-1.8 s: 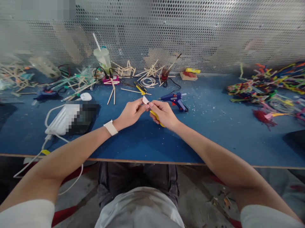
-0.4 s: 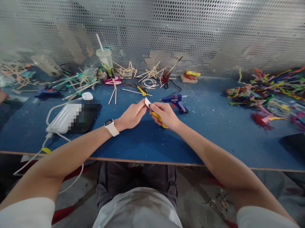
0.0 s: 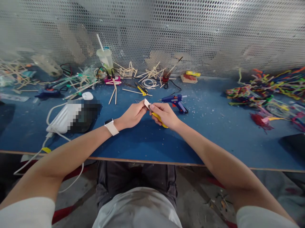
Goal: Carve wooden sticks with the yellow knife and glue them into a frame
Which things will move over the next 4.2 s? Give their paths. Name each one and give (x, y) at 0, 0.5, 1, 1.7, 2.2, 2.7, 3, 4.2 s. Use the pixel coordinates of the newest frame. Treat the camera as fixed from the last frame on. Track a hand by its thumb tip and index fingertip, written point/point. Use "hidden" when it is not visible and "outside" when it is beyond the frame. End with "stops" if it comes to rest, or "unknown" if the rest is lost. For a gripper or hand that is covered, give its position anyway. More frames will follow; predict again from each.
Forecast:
left hand: (146, 107)/(145, 111) (150, 109)/(146, 111) (150, 108)/(148, 110) (147, 105)/(145, 110) (151, 108)/(147, 110) (155, 106)/(149, 111) (155, 108)/(148, 111) (153, 105)/(149, 110)

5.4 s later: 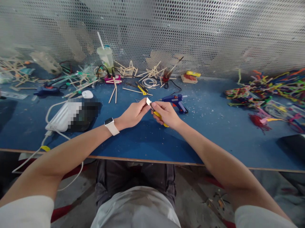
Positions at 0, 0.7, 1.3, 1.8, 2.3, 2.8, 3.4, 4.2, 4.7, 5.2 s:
left hand: (151, 105)/(146, 109) (153, 102)/(148, 109) (149, 104)/(145, 109) (151, 104)/(145, 110) (152, 104)/(146, 110) (153, 104)/(145, 110) (150, 103)/(145, 110) (153, 105)/(144, 110) (146, 100)/(145, 105) (140, 101)/(139, 102)
right hand: (151, 101)/(153, 113) (153, 99)/(154, 110) (150, 102)/(153, 114) (152, 102)/(153, 114) (152, 100)/(154, 113) (153, 100)/(155, 113) (152, 101)/(155, 114) (152, 100)/(155, 113) (151, 100)/(153, 111) (147, 116)/(143, 116)

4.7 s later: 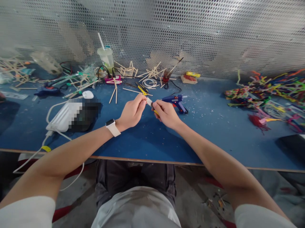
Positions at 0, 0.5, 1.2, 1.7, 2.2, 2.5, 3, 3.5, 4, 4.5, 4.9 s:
star-shaped stick frame with two long legs: hidden hidden (149, 74) (153, 74) (147, 59) (148, 72) (145, 97) (144, 102) stops
V-shaped stick frame: (154, 70) (154, 70) (154, 70) (154, 70) (154, 70) (154, 70) (154, 70) (154, 70) (154, 70) (151, 69) (147, 68)
left hand: (146, 100)/(146, 106) (140, 101)/(139, 103) (144, 105)/(144, 101) (145, 106)/(145, 103) (144, 104)/(145, 101) (135, 91)/(137, 88) (138, 89)/(141, 88) (142, 94)/(143, 96) stops
right hand: (152, 101)/(154, 111) (147, 117)/(144, 116) (157, 73)/(156, 68) (159, 67)/(158, 68) (156, 53)/(154, 53) (150, 60)/(144, 60) (137, 86)/(136, 89) (166, 71)/(164, 69) (178, 56)/(173, 56) unknown

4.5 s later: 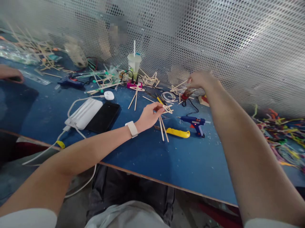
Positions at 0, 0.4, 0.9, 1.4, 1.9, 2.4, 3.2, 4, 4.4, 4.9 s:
star-shaped stick frame with two long legs: (163, 116) (163, 116) (163, 117) (163, 115) (151, 74) (132, 78) (141, 90) (153, 88) (150, 90) (150, 89)
V-shaped stick frame: (178, 86) (177, 85) (164, 81) stops
Y-shaped stick piece: hidden hidden hidden (183, 75) (153, 102) (138, 119) (140, 123) stops
left hand: (164, 109)/(164, 110) (163, 109)/(164, 110) (163, 109)/(165, 111) (162, 108)/(164, 108) (145, 64)/(147, 66) (130, 70)/(130, 74) (148, 86)/(148, 88) (148, 85)/(149, 90) (150, 88)/(150, 92) (151, 89)/(147, 92)

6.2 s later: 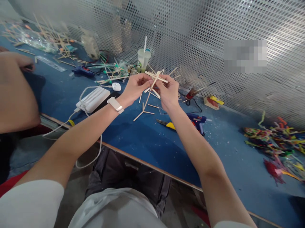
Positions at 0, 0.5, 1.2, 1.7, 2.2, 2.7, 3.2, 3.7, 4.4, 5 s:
left hand: (158, 80)/(152, 85) (157, 81)/(151, 84) (156, 82)/(150, 85) (157, 82)/(151, 85) (157, 82)/(151, 85) (156, 82)/(151, 85) (146, 84)/(148, 85) (145, 95)/(148, 94) (146, 108)/(148, 108) (146, 108)/(148, 108)

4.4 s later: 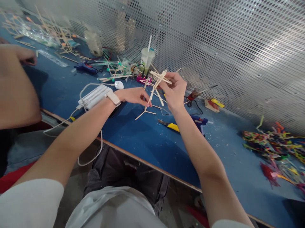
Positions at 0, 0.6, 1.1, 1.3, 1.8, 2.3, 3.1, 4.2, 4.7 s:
yellow utility knife: (172, 126) (172, 126) (172, 126) (172, 126) (172, 126) (172, 126) (172, 126) (186, 130) (193, 118)
short wooden stick: (157, 107) (157, 107) (157, 107) (157, 107) (157, 107) (157, 107) (157, 107) (158, 106) (167, 102)
star-shaped stick frame with two long legs: (158, 84) (156, 83) (146, 136) (146, 136) (146, 136) (153, 118) (179, 95) (182, 94) (182, 94)
Y-shaped stick piece: (145, 111) (145, 111) (145, 111) (145, 111) (147, 106) (147, 93) (152, 97) (148, 85) hidden
left hand: (149, 107)/(150, 108) (149, 108)/(150, 107) (149, 107)/(151, 108) (149, 108)/(150, 108) (149, 105)/(149, 106) (150, 94)/(147, 95) (156, 97)/(153, 99) (155, 105)/(155, 106) (163, 104)/(165, 105)
right hand: (158, 79)/(160, 76) (158, 80)/(160, 76) (155, 99)/(155, 86) (153, 100)/(153, 92) (158, 131)/(145, 128) (162, 113)/(160, 113) (174, 108)/(171, 102) (170, 128)/(174, 124) (181, 120)/(178, 113)

